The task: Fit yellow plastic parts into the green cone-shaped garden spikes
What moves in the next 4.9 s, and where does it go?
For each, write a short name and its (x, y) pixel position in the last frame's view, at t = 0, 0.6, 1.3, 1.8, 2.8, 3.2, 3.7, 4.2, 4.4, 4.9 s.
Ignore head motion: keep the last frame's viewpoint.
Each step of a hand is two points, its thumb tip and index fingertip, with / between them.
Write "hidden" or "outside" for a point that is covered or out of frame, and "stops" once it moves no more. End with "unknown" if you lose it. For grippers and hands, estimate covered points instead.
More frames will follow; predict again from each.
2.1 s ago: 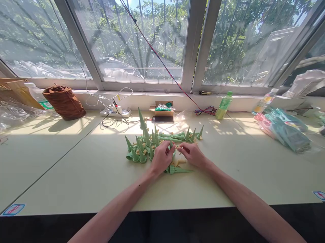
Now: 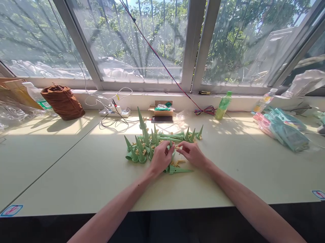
right hand: (177, 150)/(178, 149) (178, 149)/(182, 156) (177, 151)/(178, 153) (177, 150)/(181, 156) (178, 150)/(180, 154) (178, 150)/(183, 156) (178, 149)/(184, 156) (179, 149)/(187, 156) (179, 149)/(186, 156) (178, 149)/(180, 146)

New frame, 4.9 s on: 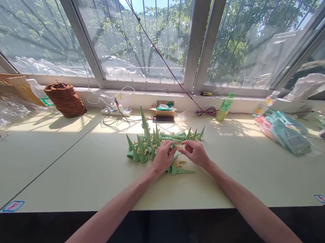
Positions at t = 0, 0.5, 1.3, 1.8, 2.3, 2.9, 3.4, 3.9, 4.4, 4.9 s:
green cone-shaped spike: (174, 146) (175, 147) (206, 129) (200, 137) (199, 139) (198, 139) stops
small yellow plastic valve: (179, 146) (180, 149) (204, 135) (202, 141) (200, 144) (199, 144) hidden hidden hidden hidden
left hand: (176, 147)/(178, 146) (178, 149)/(181, 146) (176, 144)/(176, 146) (177, 146)/(176, 152) (178, 147)/(177, 153) (178, 147)/(177, 154) (178, 146)/(177, 154) (178, 146)/(177, 154) (178, 146)/(178, 151) (179, 153)/(181, 153)
right hand: (179, 149)/(181, 146) (178, 152)/(180, 155) (204, 133)/(204, 135) (202, 141)/(207, 146) (198, 142)/(202, 148) (200, 134)/(207, 130) (193, 139)/(198, 138) (192, 140)/(196, 139) (200, 135)/(198, 136) (181, 150)/(181, 151)

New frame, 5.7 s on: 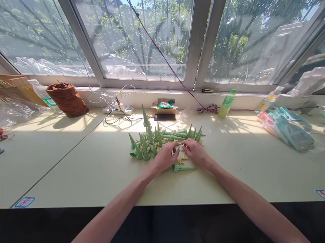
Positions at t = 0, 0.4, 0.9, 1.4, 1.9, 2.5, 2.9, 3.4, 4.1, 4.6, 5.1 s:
green cone-shaped spike: (176, 154) (173, 149) (174, 144) (175, 145) (174, 142) stops
small yellow plastic valve: (183, 150) (183, 150) (183, 150) (181, 147) (182, 147) (183, 147) (181, 143) stops
left hand: (179, 150)/(180, 147) (178, 146)/(179, 143) (177, 144)/(177, 144) (177, 147)/(176, 150) (175, 141)/(175, 140) (175, 140)/(175, 139) (175, 141)/(175, 139) (176, 141)/(176, 141) (177, 142)/(177, 143) (179, 144)/(178, 145) (176, 142)/(177, 143)

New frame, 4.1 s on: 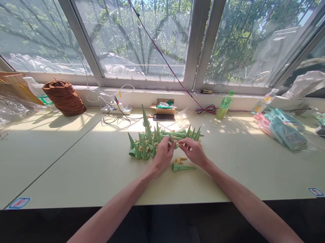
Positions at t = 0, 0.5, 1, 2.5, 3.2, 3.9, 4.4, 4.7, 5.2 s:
left hand: (176, 141)/(176, 143) (178, 144)/(177, 145) (175, 142)/(176, 142) (177, 145)/(178, 147) (175, 144)/(176, 144) (178, 147)/(177, 146) (178, 146)/(181, 138) (175, 139)/(175, 140) (178, 142)/(176, 139)
right hand: (180, 145)/(178, 145) (180, 145)/(178, 145) (178, 146)/(178, 142) (180, 142)/(183, 151) (179, 147)/(177, 144) (180, 145)/(183, 153) (182, 140)/(184, 149) stops

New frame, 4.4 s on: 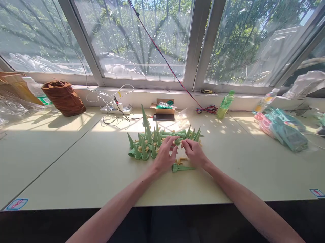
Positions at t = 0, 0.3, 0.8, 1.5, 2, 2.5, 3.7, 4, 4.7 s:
left hand: (178, 146)/(181, 139) (175, 139)/(175, 140) (178, 142)/(176, 139) (179, 145)/(178, 135) (172, 138)/(176, 151) (176, 140)/(178, 151) (177, 142)/(176, 152) (178, 140)/(180, 155) (182, 148)/(180, 147)

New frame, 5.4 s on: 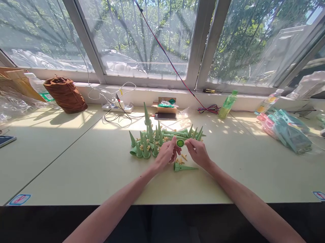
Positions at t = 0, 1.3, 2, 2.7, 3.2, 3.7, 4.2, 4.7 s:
left hand: (176, 137)/(180, 152) (180, 143)/(179, 143) (182, 144)/(179, 151) (180, 144)/(181, 141) (178, 139)/(179, 154) (184, 149)/(182, 145) (181, 144)/(178, 144) (182, 142)/(182, 153)

